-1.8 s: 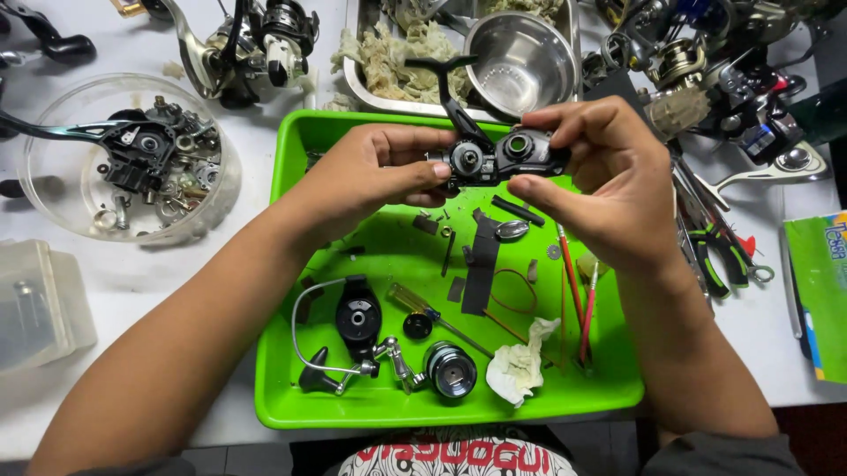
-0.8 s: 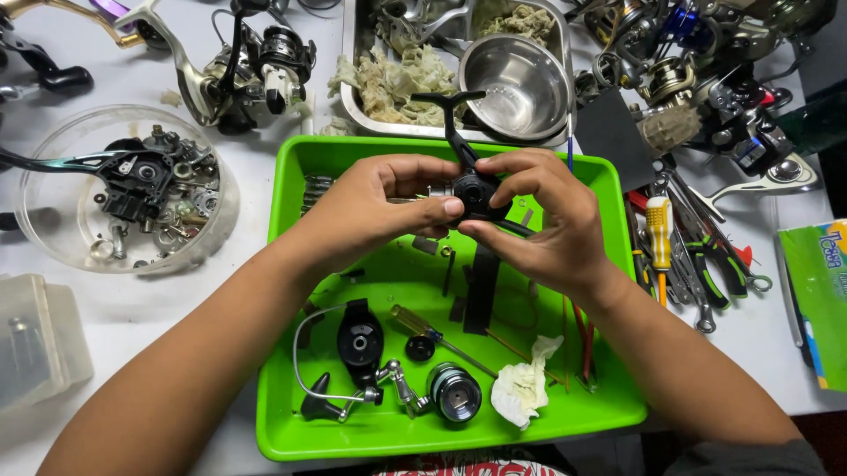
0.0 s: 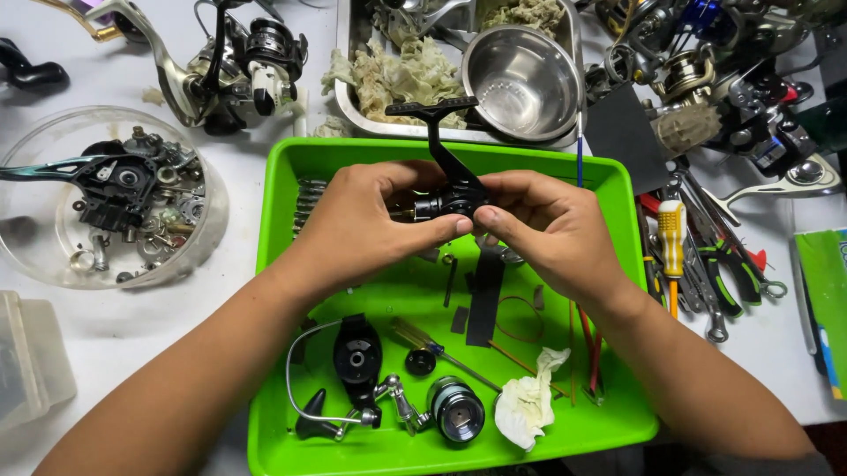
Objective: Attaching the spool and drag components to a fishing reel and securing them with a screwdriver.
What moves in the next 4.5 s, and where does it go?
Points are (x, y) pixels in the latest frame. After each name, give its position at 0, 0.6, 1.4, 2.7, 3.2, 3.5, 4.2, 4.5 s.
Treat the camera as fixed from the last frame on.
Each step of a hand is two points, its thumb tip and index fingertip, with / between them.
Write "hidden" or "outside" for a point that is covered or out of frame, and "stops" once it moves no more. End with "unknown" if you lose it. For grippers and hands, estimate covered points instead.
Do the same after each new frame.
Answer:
black fishing reel body: (459, 196) (460, 202) (460, 204) (457, 195) (460, 196) (466, 186) (412, 150) (403, 150)
black reel side cover: (463, 204) (464, 210) (463, 216) (463, 201) (466, 201) (471, 191) (420, 152) (410, 152)
left hand: (464, 224)/(458, 183) (470, 230)/(470, 194) (479, 240)/(464, 198) (469, 215)/(444, 228) (465, 224)/(449, 231) (472, 214)/(453, 213) (417, 172)/(411, 155) (402, 174)/(399, 157)
right hand: (484, 218)/(479, 184) (490, 223)/(482, 198) (493, 217)/(487, 185) (483, 217)/(477, 185) (476, 226)/(473, 188) (485, 220)/(475, 168) (488, 256)/(478, 239) (454, 253)/(447, 241)

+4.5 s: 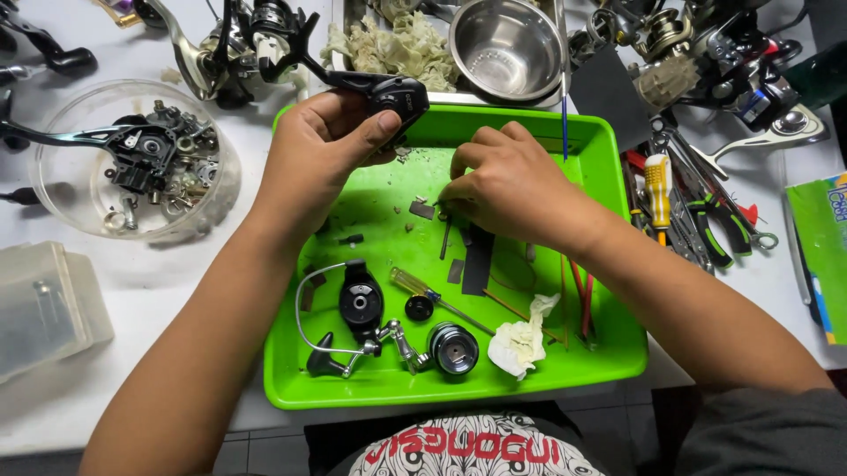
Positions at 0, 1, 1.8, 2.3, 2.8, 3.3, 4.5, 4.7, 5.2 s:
black fishing reel body: (394, 100) (375, 95) (379, 123) (398, 103) (398, 108) (392, 98) (392, 99) (384, 97) (387, 73)
black reel side cover: (401, 102) (385, 95) (385, 129) (405, 104) (406, 109) (400, 101) (399, 101) (391, 100) (394, 76)
tiny screw: hidden (438, 119) hidden hidden (432, 138) (420, 127) (419, 118) hidden hidden
left hand: (394, 120)/(393, 110) (351, 86)/(390, 100) (362, 99)/(394, 112) (397, 134)/(404, 104) (414, 144)/(387, 133) (404, 138)/(385, 92) (404, 141)/(370, 104) (399, 139)/(361, 96) (406, 111)/(381, 43)
right hand: (451, 210)/(444, 199) (445, 115)/(448, 115) (381, 109)/(379, 111) (427, 115)/(436, 116) (444, 138)/(445, 136) (427, 131)/(429, 125) (429, 127)/(424, 114) (481, 110)/(488, 88) (648, 241)/(651, 207)

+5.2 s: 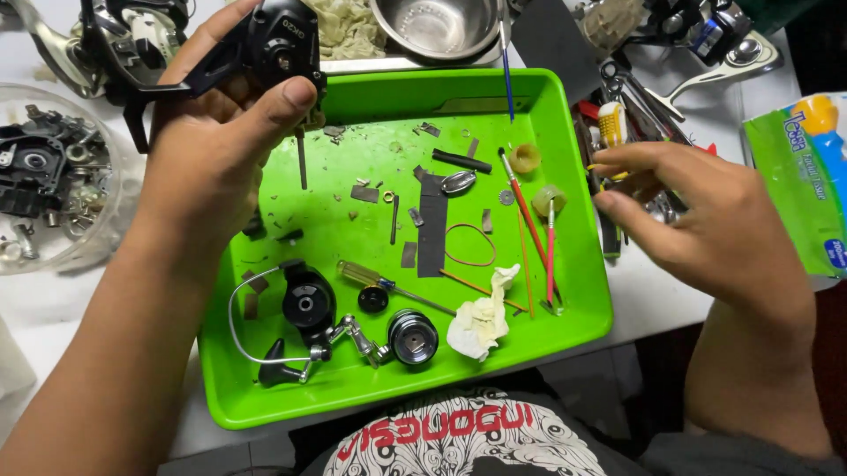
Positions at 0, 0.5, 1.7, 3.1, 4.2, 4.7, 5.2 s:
black fishing reel body: (275, 46) (291, 69) (304, 93) (318, 122) (327, 126) (323, 121) (321, 118)
black reel side cover: (285, 49) (296, 70) (310, 92) (326, 121) (334, 125) (330, 120) (328, 117)
yellow and white screwdriver: (615, 143) (615, 143) (758, 23) (305, 26) (360, 59) (350, 55) (364, 72)
left hand: (303, 91)/(265, 8) (309, 97)/(289, 37) (326, 121)/(320, 57) (328, 139)/(352, 94) (341, 146)/(357, 101) (338, 138)/(352, 96) (336, 138)/(345, 94)
right hand: (599, 204)/(599, 167) (699, 183)/(702, 148) (824, 84)/outside (412, 13)/outside (391, 90)/outside (438, 61)/outside (402, 96)/outside

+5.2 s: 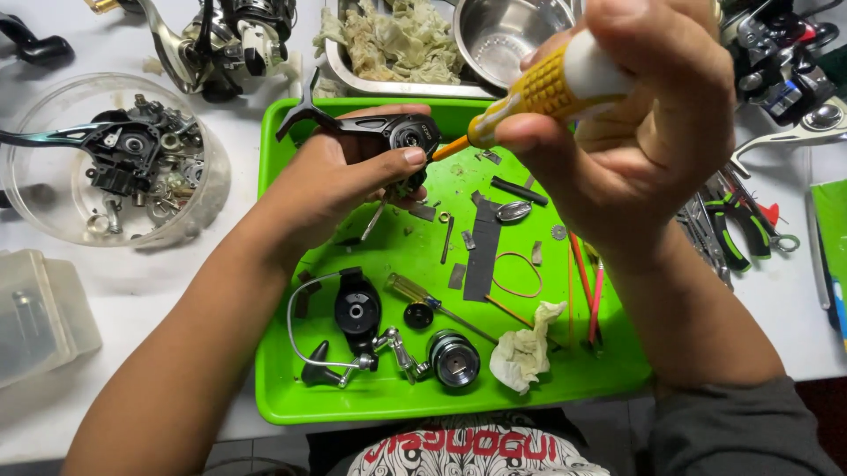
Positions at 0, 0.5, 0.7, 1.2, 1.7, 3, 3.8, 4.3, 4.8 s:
black fishing reel body: (406, 138) (407, 138) (407, 139) (407, 136) (402, 128) (389, 134) (408, 126) stops
yellow and white screwdriver: (507, 116) (509, 109) (506, 114) (517, 105) (517, 102) (526, 180) (539, 192) stops
left hand: (422, 159)/(429, 116) (422, 159)/(430, 114) (423, 161)/(431, 115) (420, 159)/(429, 112) (415, 150)/(420, 103) (427, 164)/(413, 82) (436, 170)/(418, 81) (438, 166)/(412, 69) (439, 170)/(421, 77)
right hand: (520, 137)/(615, 32) (572, 122)/(629, 3) (518, 127)/(616, 20) (576, 120)/outside (544, 114)/(623, 14) (525, 194)/(512, 170) (534, 199)/(539, 170) (534, 185)/(542, 181) (537, 213)/(530, 173)

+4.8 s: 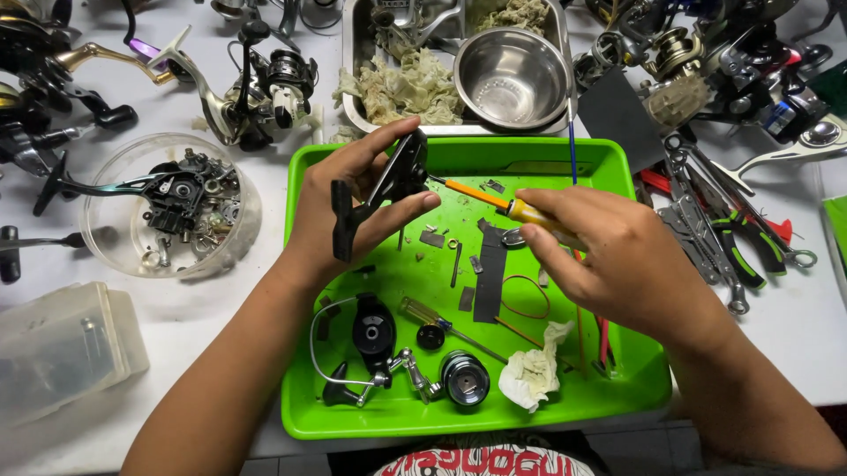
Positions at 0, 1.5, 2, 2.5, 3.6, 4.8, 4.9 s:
black fishing reel body: (405, 167) (351, 130) (413, 137) (428, 191) (389, 134) (414, 196) (415, 196)
black reel side cover: (414, 167) (360, 127) (423, 135) hidden (402, 134) hidden hidden
yellow and white screwdriver: (527, 214) (441, 136) (506, 119) (505, 181) (566, 115) (562, 135) (563, 135)
left hand: (435, 202)/(416, 124) (379, 171)/(335, 102) (387, 185)/(380, 108) (433, 221)/(421, 178) (405, 180)/(360, 101) (421, 205)/(335, 149) (423, 206)/(335, 151)
right hand: (526, 236)/(518, 201) (385, 173)/(400, 118) (458, 166)/(481, 85) (476, 202)/(482, 131) (520, 123)/(546, 61) (526, 131)/(549, 73) (526, 131)/(549, 73)

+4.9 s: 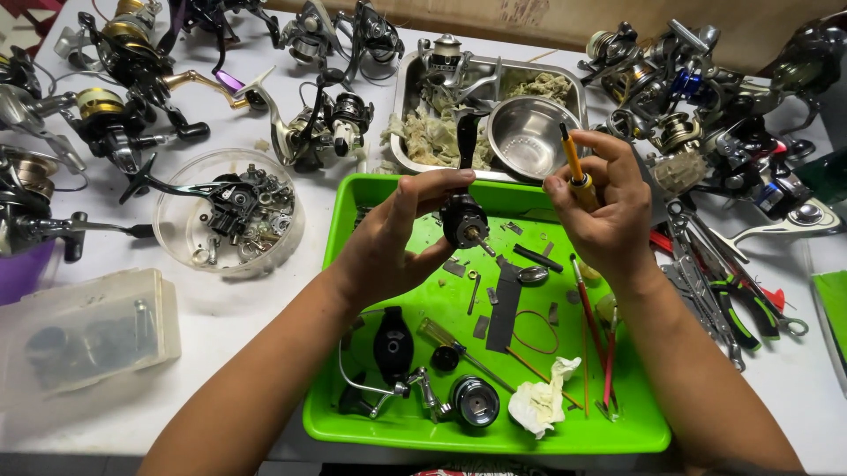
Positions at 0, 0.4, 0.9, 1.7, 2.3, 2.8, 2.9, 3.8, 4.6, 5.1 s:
black fishing reel body: (462, 218) (463, 213) (439, 183) (447, 191) (444, 190) (441, 189) stops
yellow and white screwdriver: (582, 186) (584, 186) (578, 211) (554, 219) (548, 224) (542, 230) (536, 232) (537, 229) stops
left hand: (460, 231)/(416, 172) (461, 228)/(447, 156) (450, 213)/(450, 153) (450, 216)/(464, 170) (449, 215)/(463, 180) (448, 212)/(449, 162) (448, 210)/(446, 160) (446, 208)/(440, 153) stops
right hand: (551, 180)/(574, 136) (553, 180)/(580, 133) (565, 230)/(569, 197) (548, 227)/(549, 211) (541, 224)/(547, 218) (533, 232)/(547, 217) (523, 242)/(540, 224) (523, 236)/(539, 218) stops

